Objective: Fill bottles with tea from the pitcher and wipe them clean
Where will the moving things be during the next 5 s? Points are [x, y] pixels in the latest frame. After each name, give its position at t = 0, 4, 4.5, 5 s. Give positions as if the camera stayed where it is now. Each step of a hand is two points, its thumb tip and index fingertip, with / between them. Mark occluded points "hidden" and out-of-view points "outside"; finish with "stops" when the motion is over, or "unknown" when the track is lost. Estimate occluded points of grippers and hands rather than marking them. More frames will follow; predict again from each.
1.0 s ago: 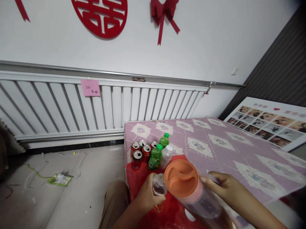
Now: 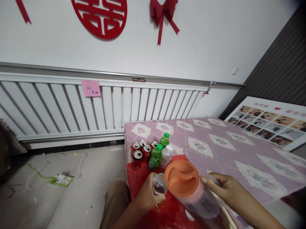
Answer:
clear pitcher with orange lid: [194, 193] [190, 170] stops
white bottle cap: [190, 215] hidden [164, 177] [162, 180]

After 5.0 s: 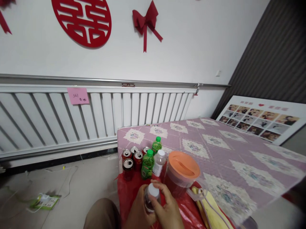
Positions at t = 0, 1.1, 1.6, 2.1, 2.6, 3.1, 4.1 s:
right hand: [152, 195]/[151, 186] [151, 197]/[149, 184] [151, 198]/[153, 177] [150, 198]/[154, 183] [151, 199]/[154, 186] [151, 197]/[151, 185] [189, 210]/[188, 204]

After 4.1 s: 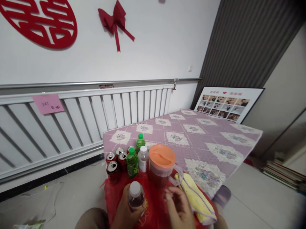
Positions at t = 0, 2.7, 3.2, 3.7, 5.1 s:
yellow cloth: [196, 198] [146, 190] [147, 191] [147, 191] hidden
left hand: [140, 205]/[136, 186] [143, 191]/[142, 184] [148, 213]/[139, 181] [144, 206]/[138, 185] [144, 210]/[139, 188]
right hand: [167, 194]/[167, 189] [147, 199]/[146, 178] unknown

